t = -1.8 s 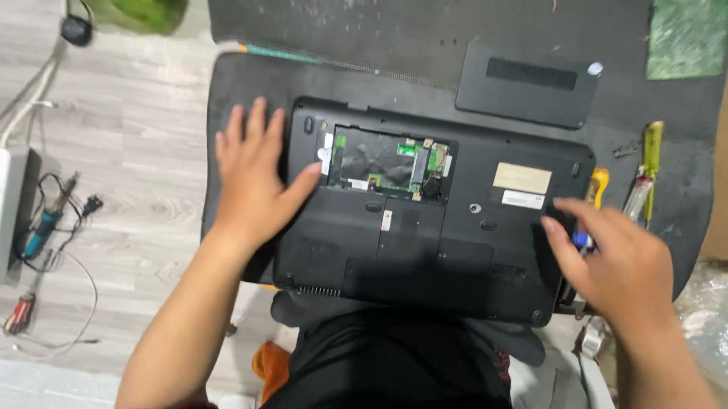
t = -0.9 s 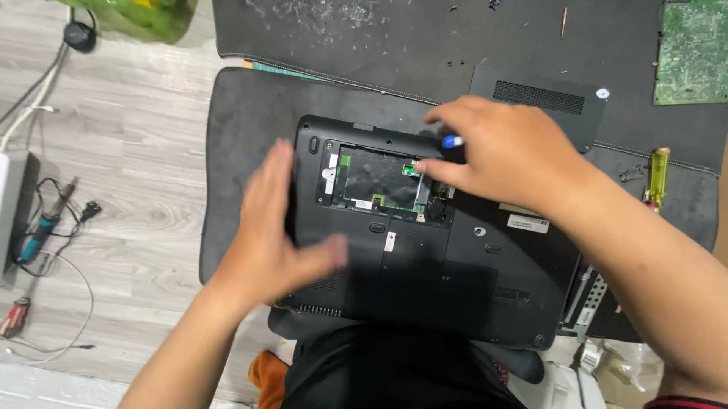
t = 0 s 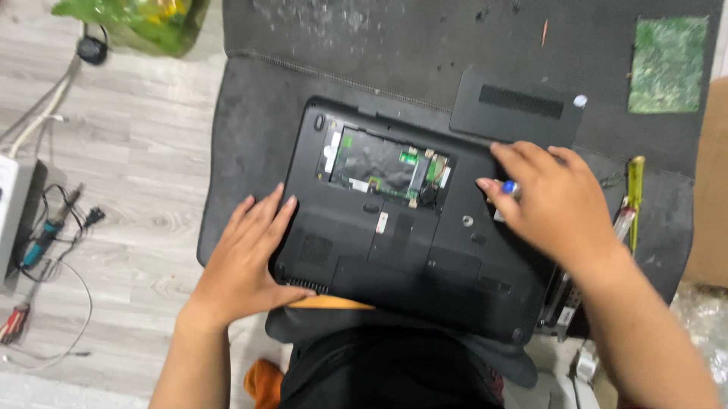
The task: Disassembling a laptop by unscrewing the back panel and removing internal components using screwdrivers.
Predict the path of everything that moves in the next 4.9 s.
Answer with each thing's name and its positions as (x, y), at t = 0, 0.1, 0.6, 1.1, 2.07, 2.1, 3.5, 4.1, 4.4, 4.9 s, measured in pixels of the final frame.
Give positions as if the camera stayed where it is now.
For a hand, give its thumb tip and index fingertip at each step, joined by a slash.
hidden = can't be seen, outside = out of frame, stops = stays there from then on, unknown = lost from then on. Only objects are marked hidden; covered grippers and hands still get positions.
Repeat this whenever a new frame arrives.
black laptop: (423, 222) (420, 226) (423, 223) (387, 222) (405, 215) (404, 214) (404, 210) (411, 213) (414, 213) (418, 224)
black precision screwdriver with blue cap: (504, 195) (484, 216) (462, 187) (612, 307) (450, 161) (448, 160) (380, 170) (562, 206) (576, 218) (581, 271)
perforated metal hard drive caddy: (565, 304) (565, 304) (571, 303) (574, 302) hidden hidden (576, 292) stops
left hand: (317, 297)/(294, 201) (317, 300)/(288, 204) (320, 297)/(279, 212) (301, 301)/(262, 215) (336, 159)/(321, 103) (336, 156)/(319, 101) (328, 121)/(328, 111) (324, 134)/(327, 109) (329, 173)/(318, 107) (330, 225)/(324, 177)
right hand: (484, 184)/(495, 145) (471, 190)/(459, 163) (449, 179)/(440, 150) (584, 290)/(605, 277) (423, 163)/(432, 130) (418, 165)/(431, 128) (390, 189)/(368, 190) (556, 208)/(589, 201) (585, 219)/(617, 213) (582, 264)/(592, 252)

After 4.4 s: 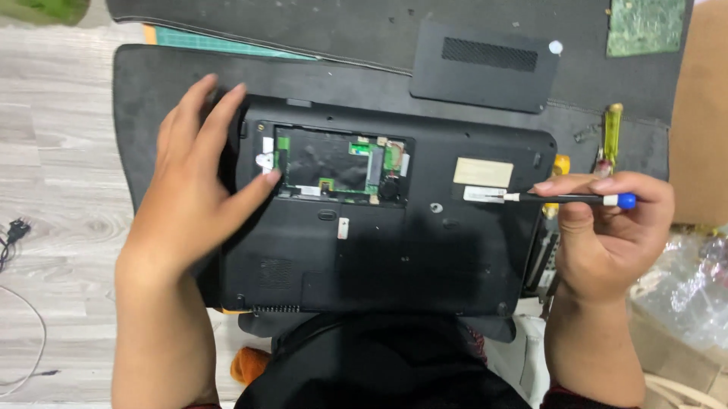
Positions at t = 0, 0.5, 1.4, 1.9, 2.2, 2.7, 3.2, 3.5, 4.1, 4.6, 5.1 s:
black precision screwdriver with blue cap: (560, 199) (563, 246) (442, 272) (423, 272) (414, 278) (467, 334) (470, 253) (358, 54) (359, 30) stops
translucent yellow-green screwdriver: (611, 142) (611, 142) (611, 142) (611, 142) (611, 142) (611, 142) (611, 142) (611, 142) (611, 142) outside (367, 206)
left hand: (272, 174)/(242, 93) (286, 231)/(268, 177) (393, 283)/(385, 265) (393, 280)/(385, 268) (395, 280)/(385, 258) (421, 301)/(427, 268) (358, 236)/(398, 243) (340, 55)/(331, 48) (280, 59)/(293, 61) (306, 22)/(310, 67) (328, 288)/(318, 288)
right hand: (571, 203)/(606, 191) (563, 240)/(573, 226) (433, 267)/(433, 284) (440, 277)/(426, 282) (438, 297)/(423, 309) (461, 347)/(444, 334) (508, 320)/(514, 274) (668, 188)/(679, 165) (646, 177)/(616, 123) (475, 135)/(460, 109) (431, 268)/(421, 215)

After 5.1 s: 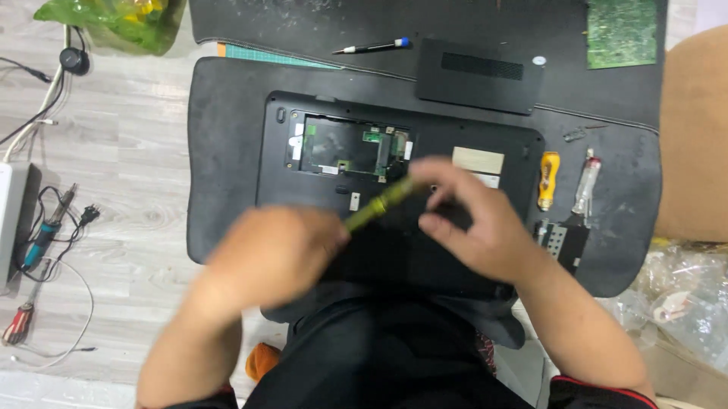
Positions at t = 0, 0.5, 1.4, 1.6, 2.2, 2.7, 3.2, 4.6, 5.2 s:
black laptop: (392, 195) (392, 195) (392, 195) (392, 195) (392, 195) (392, 181) (399, 191) (396, 170) (393, 161)
translucent yellow-green screwdriver: (381, 204) (453, 152) (380, 91) (386, 101) (427, 165) (460, 215) (548, 120) (360, 72) (379, 92)
left hand: (337, 237)/(329, 242) (337, 188)/(323, 162) (308, 149)/(283, 104) (307, 149)/(283, 104) (309, 150)/(283, 104) (277, 178)/(266, 134) (312, 178)/(262, 127) (296, 136)/(259, 125) (280, 148)/(268, 126)
right hand: (422, 220)/(414, 175) (456, 106)/(443, 110) (294, 53)/(290, 30) (299, 62)/(298, 42) (388, 138)/(390, 136) (431, 180)/(440, 161) (507, 40)/(503, 31) outside (175, 19)/(184, 30)

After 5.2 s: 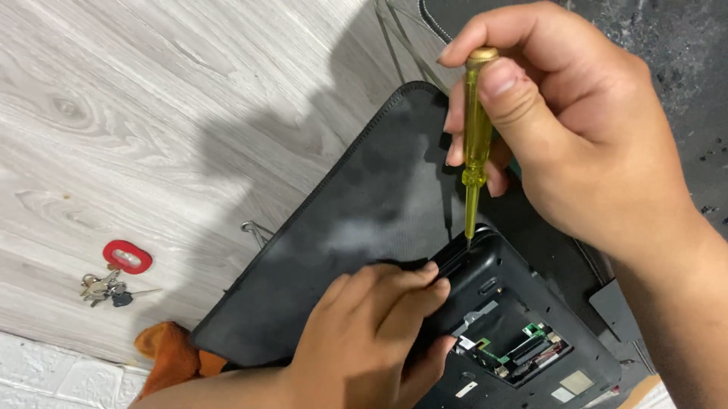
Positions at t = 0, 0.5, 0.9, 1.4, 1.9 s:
black laptop: (506, 347) (501, 330) (505, 330) (504, 342) (511, 361)
translucent yellow-green screwdriver: (475, 148) (463, 130) (457, 139) (417, 131) (397, 109)
left hand: (447, 340)/(442, 286) (444, 321)/(449, 283) (446, 318)/(450, 282) (445, 320)/(448, 283) (473, 337)/(450, 259)
right hand: (484, 58)/(455, 58) (460, 53)/(446, 50) (438, 74)/(429, 65) (396, 144)/(397, 120) (395, 136)/(379, 94)

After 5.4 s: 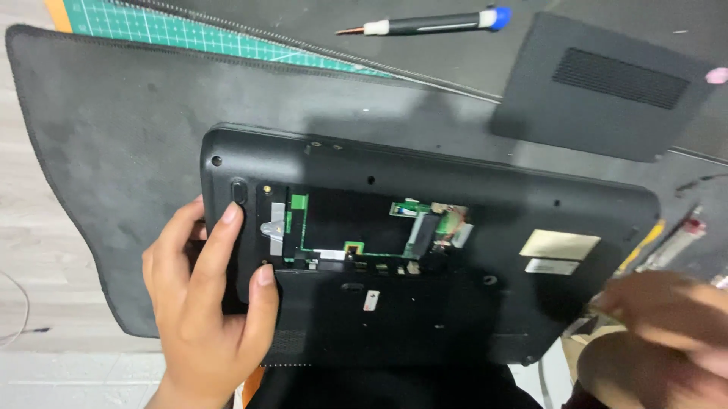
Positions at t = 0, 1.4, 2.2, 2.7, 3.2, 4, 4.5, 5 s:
black laptop: (415, 256) (421, 274) (427, 270) stops
translucent yellow-green screwdriver: hidden (605, 355) (426, 407) (421, 399) (410, 403) (423, 395) (425, 388) (436, 381)
left hand: (262, 263)/(236, 212) (337, 326)/(323, 275) (330, 344)/(328, 320) (328, 356)/(327, 320) (327, 360)/(327, 319) stops
right hand: (639, 333)/(617, 322) outside/(654, 384) outside outside outside outside outside outside

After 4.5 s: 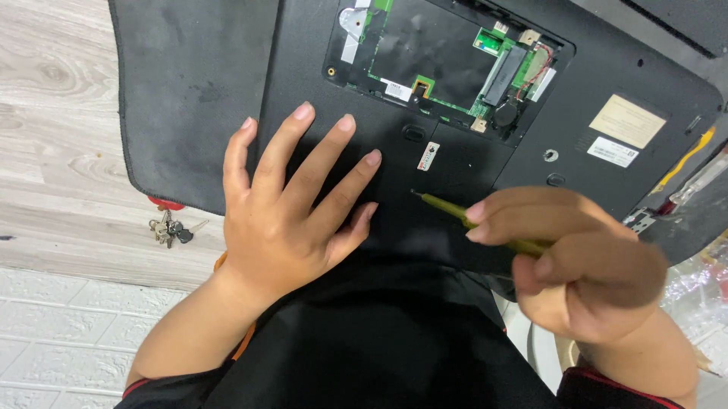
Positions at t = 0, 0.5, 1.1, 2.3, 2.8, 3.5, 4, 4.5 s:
translucent yellow-green screwdriver: (483, 222) (496, 214) (495, 222) (463, 221) (456, 225) hidden hidden hidden
left hand: (372, 200)/(376, 157) (372, 201)/(376, 155) (373, 200)/(377, 154) (373, 198)/(377, 152) (372, 197)/(376, 151) (424, 265)/(442, 206) (430, 220)/(416, 228) (436, 217)/(433, 216)
right hand: (524, 266)/(541, 273) (541, 244)/(571, 243) (537, 252)/(581, 262) (506, 271)/(529, 296) (490, 279)/(523, 304) (476, 293)/(461, 288) (455, 265)/(453, 255) (440, 279)/(426, 224)

